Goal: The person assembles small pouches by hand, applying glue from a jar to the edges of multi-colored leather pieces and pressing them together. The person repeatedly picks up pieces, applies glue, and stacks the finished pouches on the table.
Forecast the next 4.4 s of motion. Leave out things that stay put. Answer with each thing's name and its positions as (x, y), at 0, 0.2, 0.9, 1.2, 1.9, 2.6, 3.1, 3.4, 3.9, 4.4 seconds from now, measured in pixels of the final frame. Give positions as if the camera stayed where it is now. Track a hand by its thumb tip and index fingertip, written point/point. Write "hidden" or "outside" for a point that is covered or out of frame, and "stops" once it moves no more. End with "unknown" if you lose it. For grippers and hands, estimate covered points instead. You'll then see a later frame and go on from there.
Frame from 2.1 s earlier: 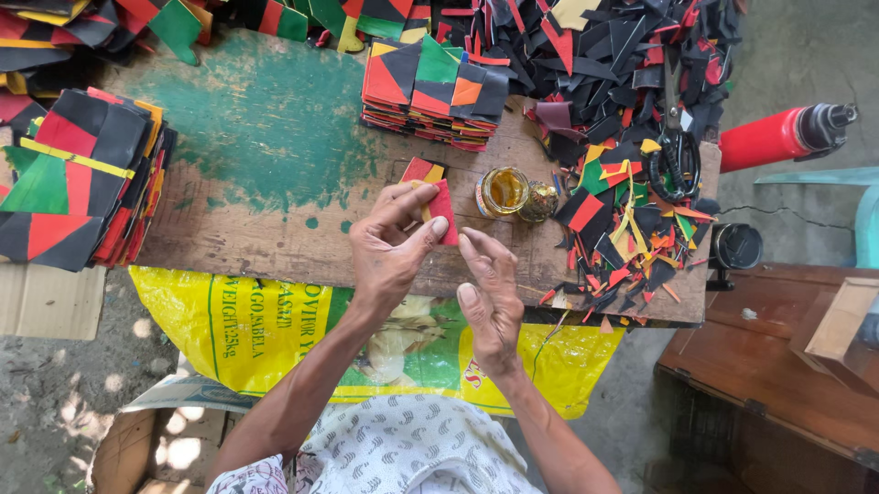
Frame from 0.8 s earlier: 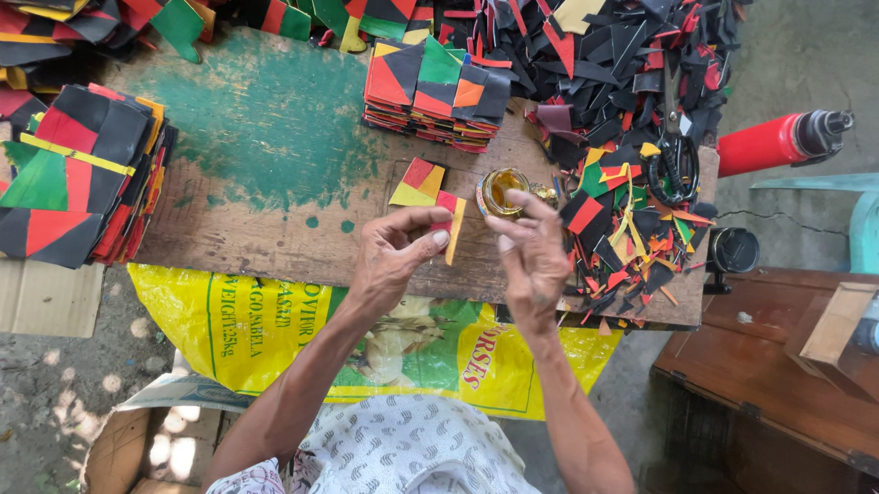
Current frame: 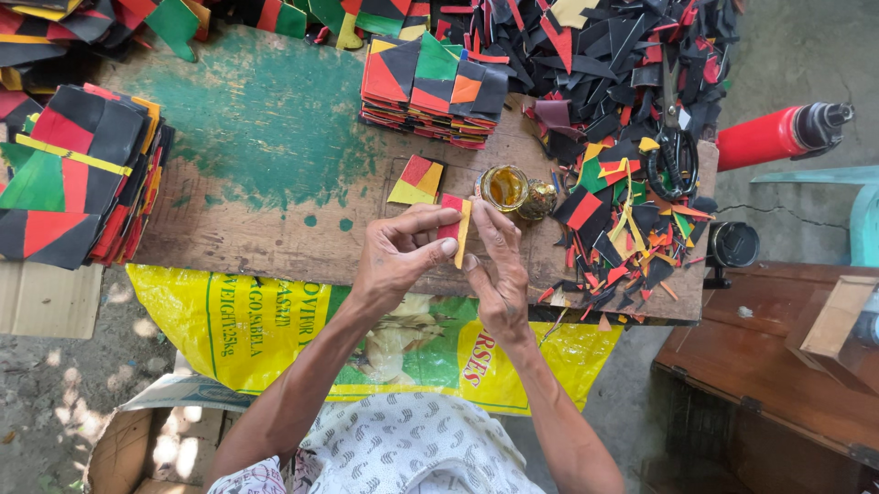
red leather piece with yellow strip: (455, 226) (453, 226) (440, 214) (407, 191) (426, 181) stops
small black leather piece: (492, 92) (492, 92) (492, 92) (492, 92) (492, 92) (492, 92) (494, 85) (461, 163) (460, 235) (461, 235)
left hand: (454, 248)/(457, 215) (454, 243)/(455, 211) (445, 233)/(441, 200) (406, 195)/(412, 177) (421, 187)/(427, 171) (511, 96)/(484, 73) (514, 94)/(497, 88) (470, 179)/(454, 172) (457, 248)/(462, 215) (458, 246)/(463, 209)
right hand: (468, 263)/(474, 208) (468, 264)/(469, 215) (469, 273)/(455, 239) (536, 225)/(517, 207) (528, 217)/(509, 205) (537, 223)/(522, 201) (533, 222)/(519, 204) (532, 244)/(517, 228) (481, 248)/(489, 210) (484, 249)/(489, 206)

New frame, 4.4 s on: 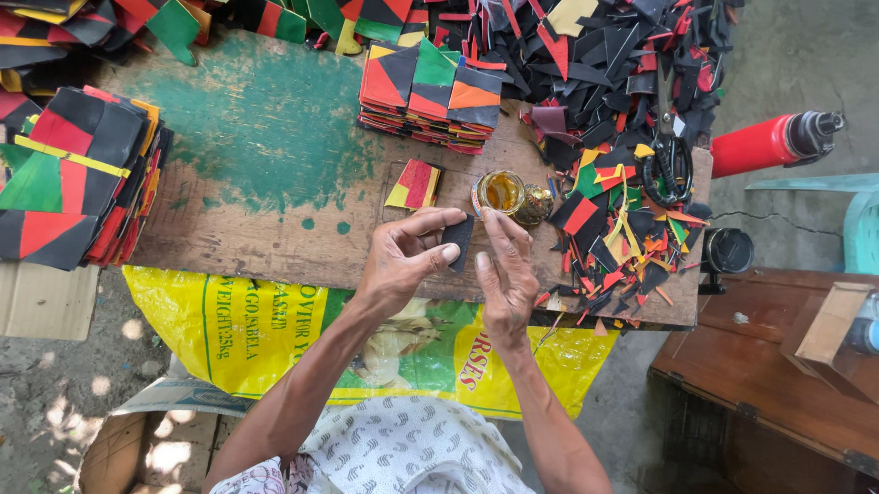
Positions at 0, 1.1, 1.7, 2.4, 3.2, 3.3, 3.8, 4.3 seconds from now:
small black leather piece: (457, 242) (451, 228) (445, 223) (441, 238) (428, 190) (430, 188) stops
left hand: (455, 253)/(460, 216) (454, 243)/(455, 206) (449, 235)/(445, 199) (432, 241)/(439, 207) (423, 196)/(434, 173) (423, 195)/(436, 172) (406, 116)/(398, 78) (405, 103)/(402, 42)
right hand: (480, 256)/(485, 213) (488, 273)/(469, 261) (481, 279)/(464, 247) (509, 241)/(498, 208) (528, 220)/(507, 205) (527, 222)/(506, 207) (532, 219)/(515, 208) (530, 219)/(510, 203)

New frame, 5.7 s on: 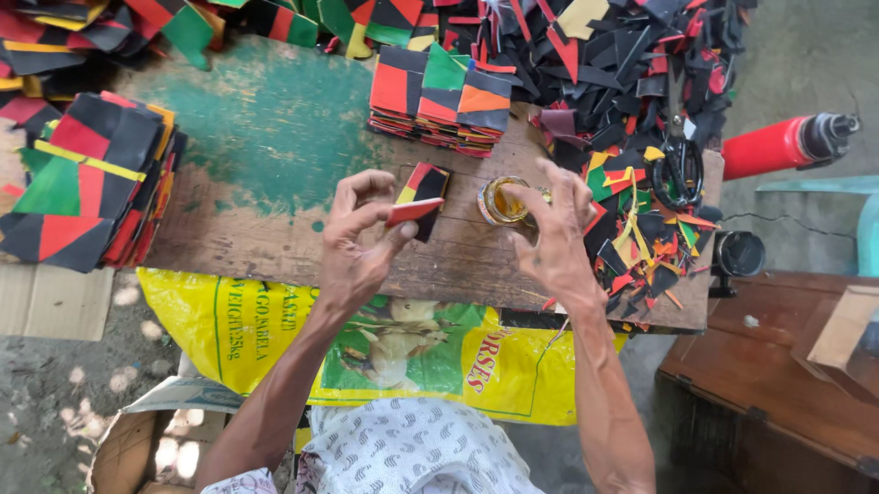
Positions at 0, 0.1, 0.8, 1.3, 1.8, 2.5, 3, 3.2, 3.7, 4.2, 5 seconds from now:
black leather piece with red triangle: (416, 217) (409, 220) (418, 227) (432, 221) (426, 223) (456, 243) (456, 242) (453, 240) (446, 230) (435, 217) (415, 190)
left hand: (416, 229)/(410, 209) (409, 230)/(406, 214) (420, 231)/(396, 182) (419, 225)/(423, 202) (427, 232)/(427, 204) (458, 257)/(462, 218) (458, 257)/(464, 217) (457, 253)/(461, 213) (452, 250)/(453, 205) (449, 238)/(444, 192) (409, 200)/(411, 171)
right hand: (521, 241)/(512, 200) (530, 242)/(504, 203) (548, 230)/(523, 217) (541, 227)/(517, 216) (545, 229)/(521, 219) (479, 256)/(484, 216) (478, 260)/(483, 216) (477, 264)/(479, 222) (470, 278)/(472, 237) (465, 285)/(462, 251) (538, 228)/(518, 214)

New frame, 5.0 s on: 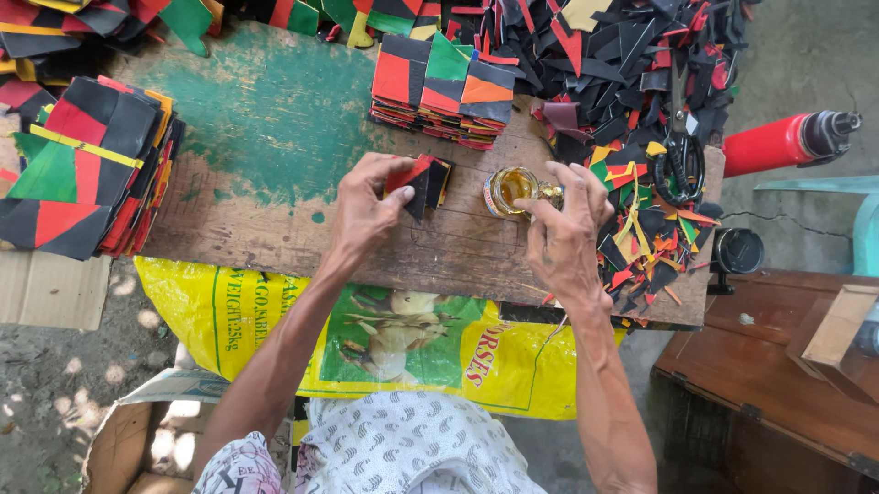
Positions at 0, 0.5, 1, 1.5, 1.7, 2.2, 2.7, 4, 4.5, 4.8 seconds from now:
black leather piece with red triangle: (416, 184) (430, 186) (431, 183) (417, 193) (432, 192) (436, 186) (436, 184) (424, 184) stops
black leather piece with orange-red rectangle: (400, 69) (400, 69) (400, 69) (400, 69) (400, 69) (400, 69) (400, 69) (400, 69) (413, 70) (395, 50)
left hand: (409, 193)/(412, 164) (423, 190)/(434, 161) (427, 189)/(435, 160) (409, 196)/(416, 167) (427, 199)/(437, 172) (431, 191)/(441, 163) (429, 192)/(440, 167) (397, 84)/(397, 10) (400, 92)/(427, 18) (387, 43)/outside

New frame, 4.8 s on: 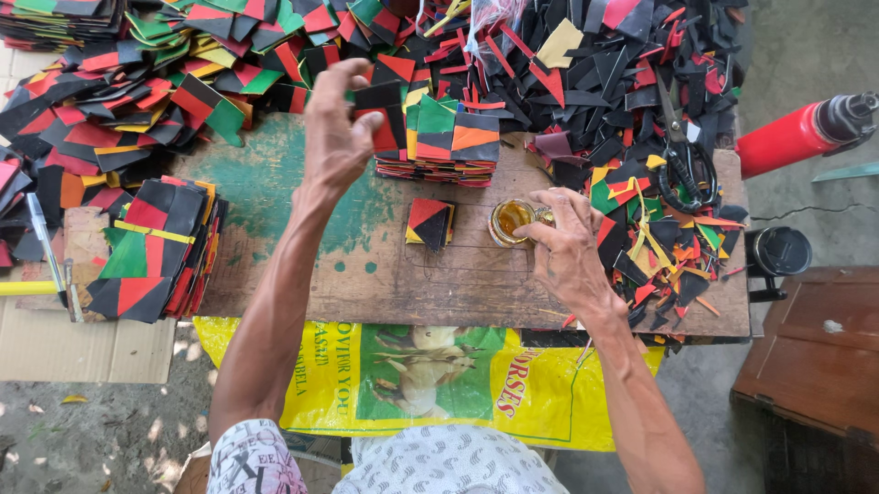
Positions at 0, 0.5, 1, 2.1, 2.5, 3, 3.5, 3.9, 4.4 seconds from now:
black leather piece with orange-red rectangle: (382, 117) (375, 140) (392, 130) (391, 130) (392, 131) (392, 125) (374, 101) stops
left hand: (375, 112)/(366, 61) (369, 138)/(372, 114) (385, 120)/(393, 99) (398, 162)/(390, 93) (394, 172)/(395, 101) (396, 161)/(391, 100) (379, 130)/(358, 74) stops
right hand: (540, 245)/(519, 235) (543, 247)/(518, 234) (541, 228)/(516, 213) (452, 161)/(445, 95) (449, 164)/(454, 84) (443, 171)/(453, 75) (445, 171)/(451, 77) (444, 161)/(445, 78) (457, 126)/(453, 81)

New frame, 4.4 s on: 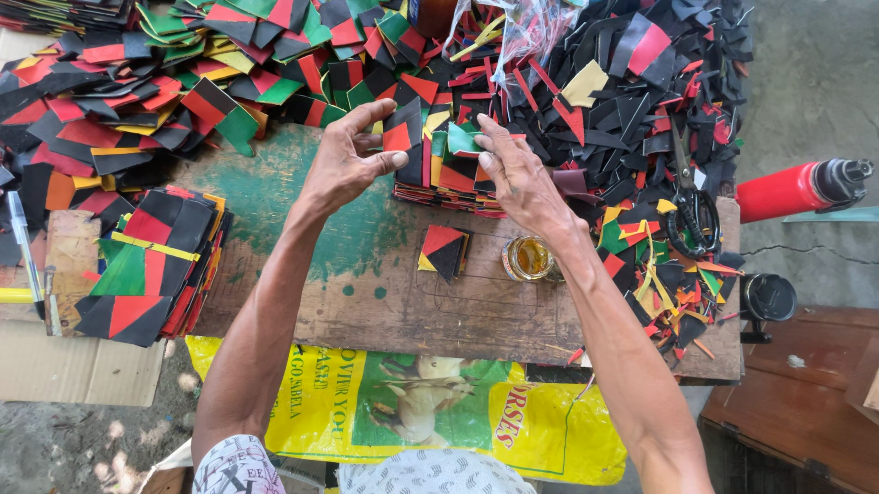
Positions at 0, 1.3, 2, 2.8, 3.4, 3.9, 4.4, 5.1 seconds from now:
black leather piece with red triangle: (441, 252) (441, 252) (441, 252) (441, 252) (447, 249) (425, 250) (395, 242) (404, 240)
black leather piece with orange-red rectangle: (402, 128) (421, 153) (421, 148) (419, 152) stops
left hand: (409, 161)/(389, 100) (414, 186)/(428, 137) (429, 175)/(432, 129) (451, 191)/(459, 175) (437, 287)/(463, 245) (428, 243)/(438, 225) (371, 234)/(370, 212) (403, 273)/(414, 246)
right hand: (482, 157)/(482, 113) (469, 197)/(485, 111) (468, 189)/(482, 118) (480, 181)/(485, 115) (477, 306)/(508, 254) (473, 302)/(489, 243) (468, 285)/(474, 232) (455, 266)/(462, 214)

